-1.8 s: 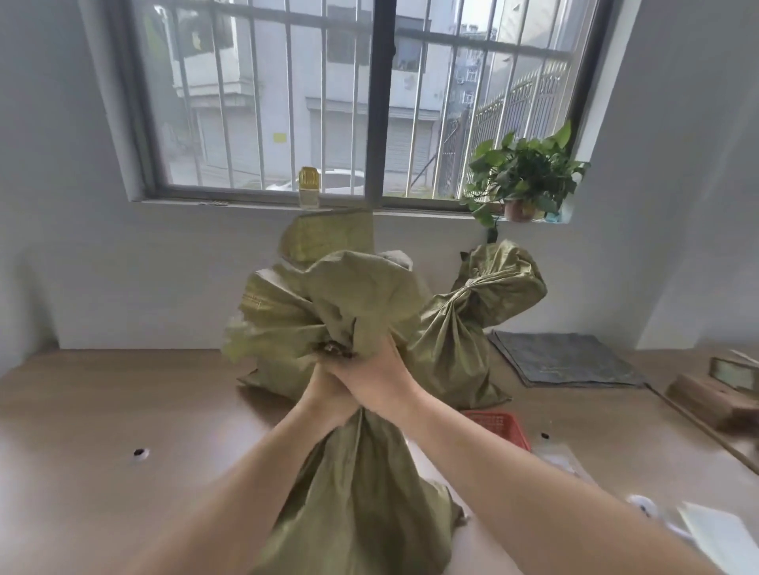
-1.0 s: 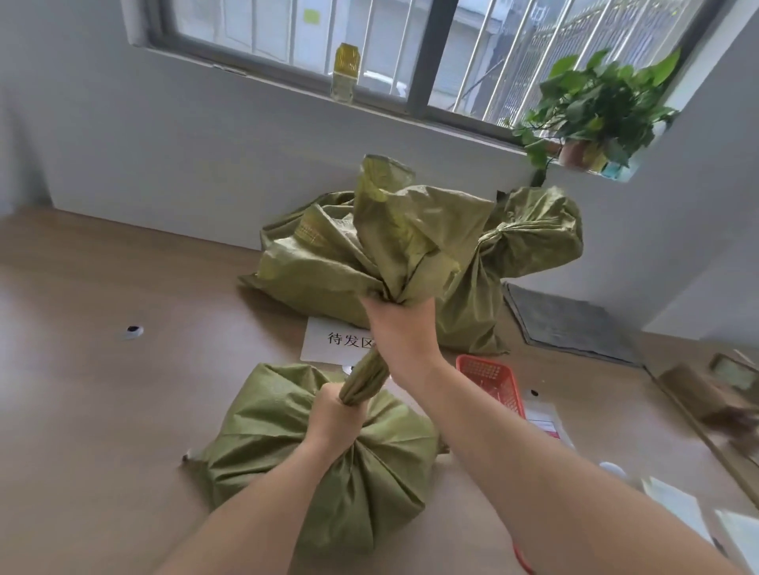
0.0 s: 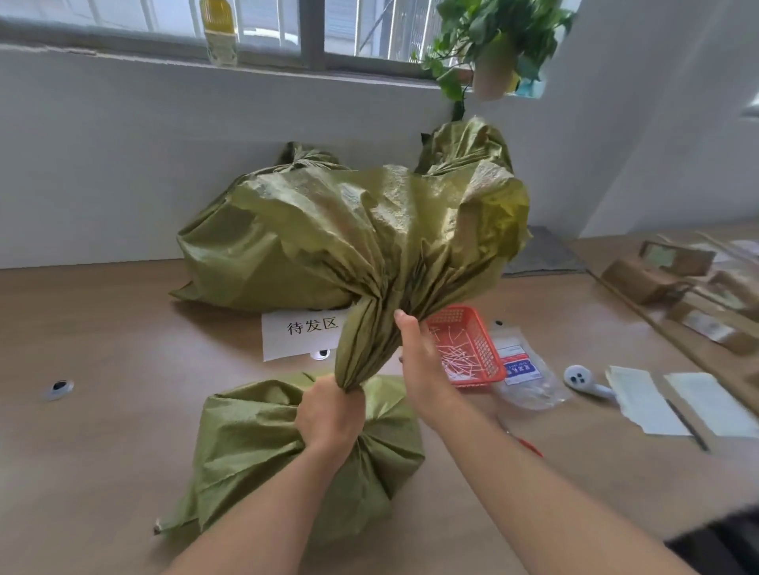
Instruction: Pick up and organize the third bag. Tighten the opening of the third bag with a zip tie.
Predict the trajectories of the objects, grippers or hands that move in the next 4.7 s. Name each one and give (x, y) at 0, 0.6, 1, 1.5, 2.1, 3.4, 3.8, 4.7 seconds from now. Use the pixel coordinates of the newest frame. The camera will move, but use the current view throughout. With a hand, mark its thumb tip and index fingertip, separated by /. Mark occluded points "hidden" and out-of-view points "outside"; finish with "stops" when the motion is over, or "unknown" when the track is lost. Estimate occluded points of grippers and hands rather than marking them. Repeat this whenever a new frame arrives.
green woven sack: (318, 421) (416, 427) (480, 415) (487, 417) (462, 419) (439, 427) (418, 403) (357, 392)
white zip tie: hidden hidden hidden hidden hidden (573, 392) (496, 362) hidden
left hand: (341, 399)/(352, 408) (448, 364)/(425, 385) (481, 364)/(479, 386) (485, 366)/(485, 379) (467, 368)/(455, 379) (434, 373)/(419, 388) (402, 337)/(403, 352) (352, 338)/(368, 328)
right hand: (397, 314)/(384, 306) (511, 370)/(495, 367) (539, 393)/(525, 392) (548, 402)/(538, 402) (549, 414)/(546, 411) (580, 410)/(570, 409) (486, 370)/(480, 372) (331, 342)/(341, 329)

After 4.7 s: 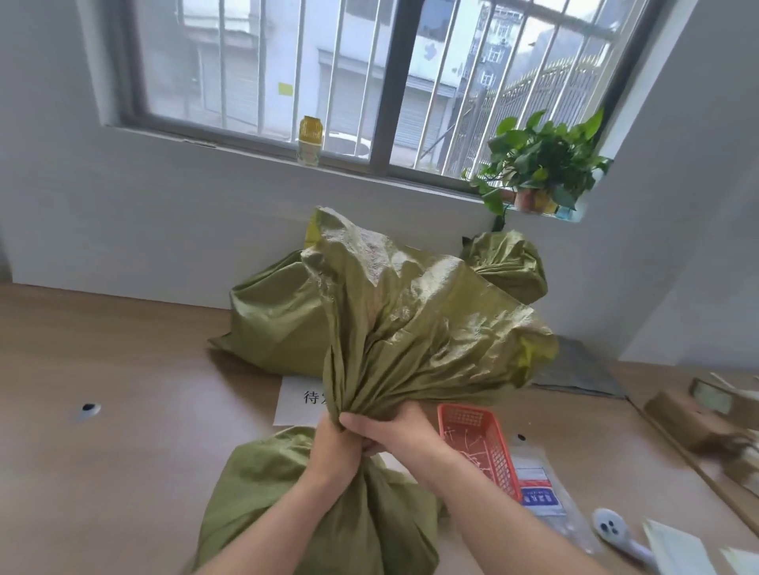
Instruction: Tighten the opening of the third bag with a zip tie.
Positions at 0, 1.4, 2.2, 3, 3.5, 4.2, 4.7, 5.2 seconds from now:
green woven sack: (356, 480) (353, 485) (355, 476) (350, 478) (347, 493) (346, 497) (351, 502) (340, 505)
white zip tie: hidden (319, 397) (365, 408) (361, 410) (366, 417) (371, 419) (381, 415) (362, 421)
left hand: (363, 421)/(379, 414) (332, 398)/(343, 402) (360, 412)/(366, 407) (349, 413)/(358, 412) (358, 421)/(363, 421) (366, 427)/(371, 421) (379, 425)/(381, 419) (350, 425)/(347, 426)
right hand: (341, 421)/(354, 410) (363, 412)/(366, 418) (371, 413)/(363, 415) (363, 415)/(360, 405) (369, 422)/(375, 412) (370, 426)/(371, 416) (382, 420)/(382, 401) (388, 420)/(370, 416)

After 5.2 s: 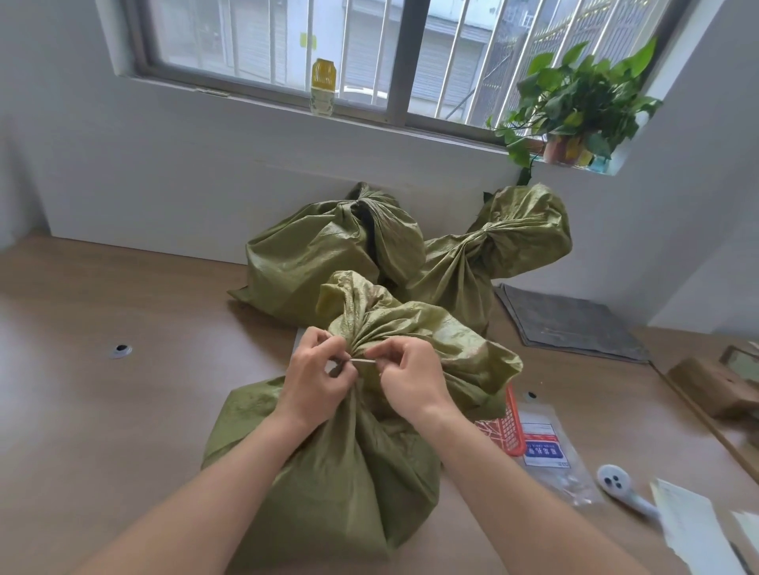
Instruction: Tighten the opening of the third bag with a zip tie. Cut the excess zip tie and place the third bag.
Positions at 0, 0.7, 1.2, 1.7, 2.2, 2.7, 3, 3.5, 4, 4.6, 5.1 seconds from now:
red-handled scissors: hidden hidden hidden hidden hidden (554, 561) (554, 561) (554, 561) (538, 538) (520, 540) (561, 519)
white zip tie: (359, 360) (360, 373) (353, 385) (358, 383) stops
left hand: (348, 364)/(344, 364) (359, 377)/(349, 378) (350, 388)/(340, 390) (365, 357)/(371, 351) (429, 381)/(442, 362) (517, 502)/(536, 476) (561, 528)/(568, 507) (575, 547)/(558, 524) (536, 538)/(520, 531) (530, 528)/(517, 527) (564, 513)/(553, 505)
right hand: (384, 360)/(366, 355) (370, 376)/(381, 399) (361, 393)/(372, 415) (430, 340)/(400, 350) (471, 379)/(431, 374) (583, 531)/(521, 491) (645, 572)/(573, 529) (598, 565)/outside (544, 553)/(537, 540) (529, 559)/(532, 551) (556, 510)/(558, 521)

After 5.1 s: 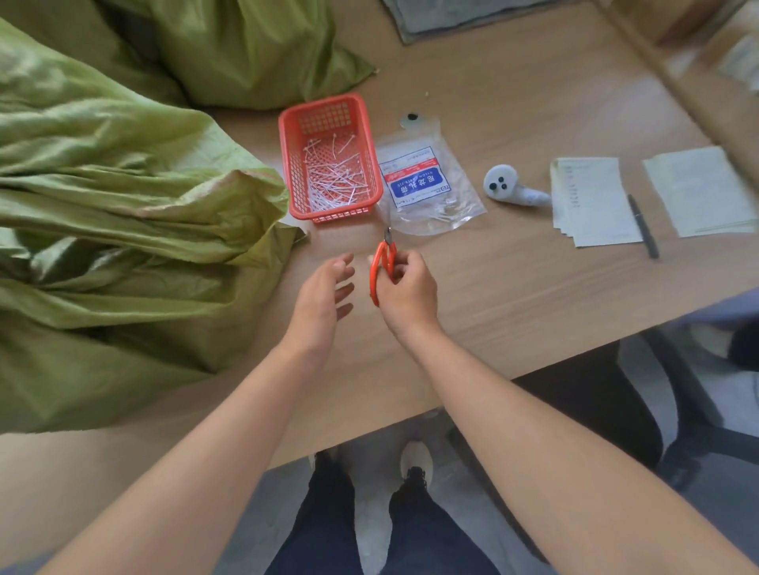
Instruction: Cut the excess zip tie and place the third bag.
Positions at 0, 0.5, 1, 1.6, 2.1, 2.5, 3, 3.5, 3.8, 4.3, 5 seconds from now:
red-handled scissors: (384, 261) (303, 224) outside outside outside outside outside outside outside outside (107, 222)
left hand: (341, 263)/(358, 253) (199, 230)/(250, 208) outside outside outside outside outside outside outside outside (3, 134)/outside
right hand: (374, 254)/(383, 264) (281, 221)/(305, 231) outside/(43, 255) outside outside outside outside outside outside outside (158, 235)/(172, 226)

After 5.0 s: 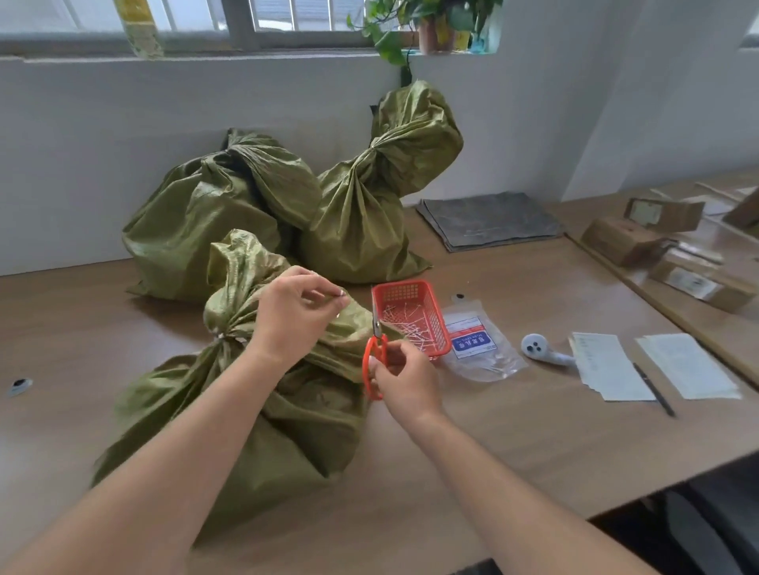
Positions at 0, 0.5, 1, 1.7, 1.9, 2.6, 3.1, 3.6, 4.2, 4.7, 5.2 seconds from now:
green woven sack: (261, 403) (261, 403) (261, 403) (261, 403) (261, 403) (261, 403) (261, 403) (238, 401) (205, 385) (59, 361) (2, 286)
red-handled scissors: (376, 346) (457, 351) (470, 383) (480, 427) (481, 425) (470, 431) (458, 437) (458, 437) hidden hidden hidden
white zip tie: (221, 336) (221, 336) (221, 336) (221, 336) (221, 336) (221, 336) (221, 336) (222, 332) (154, 304) outside outside
white zip tie tail piece: (344, 296) (423, 311) hidden hidden hidden hidden hidden hidden hidden hidden hidden
left hand: (348, 302)/(343, 297) (420, 300)/(421, 302) (428, 306)/(426, 300) (423, 331)/(429, 324) (425, 331)/(430, 324) (350, 313)/(354, 302) (199, 309)/(209, 298) (204, 320)/(205, 344) (138, 338)/(142, 290) outside outside
right hand: (370, 358)/(376, 353) (446, 365)/(450, 364) (465, 395)/(468, 396) (482, 446)/(487, 437) (481, 432)/(485, 431) (411, 346)/(405, 346) (294, 343)/(299, 371) (221, 345)/(265, 320) (155, 351)/(134, 244) outside outside

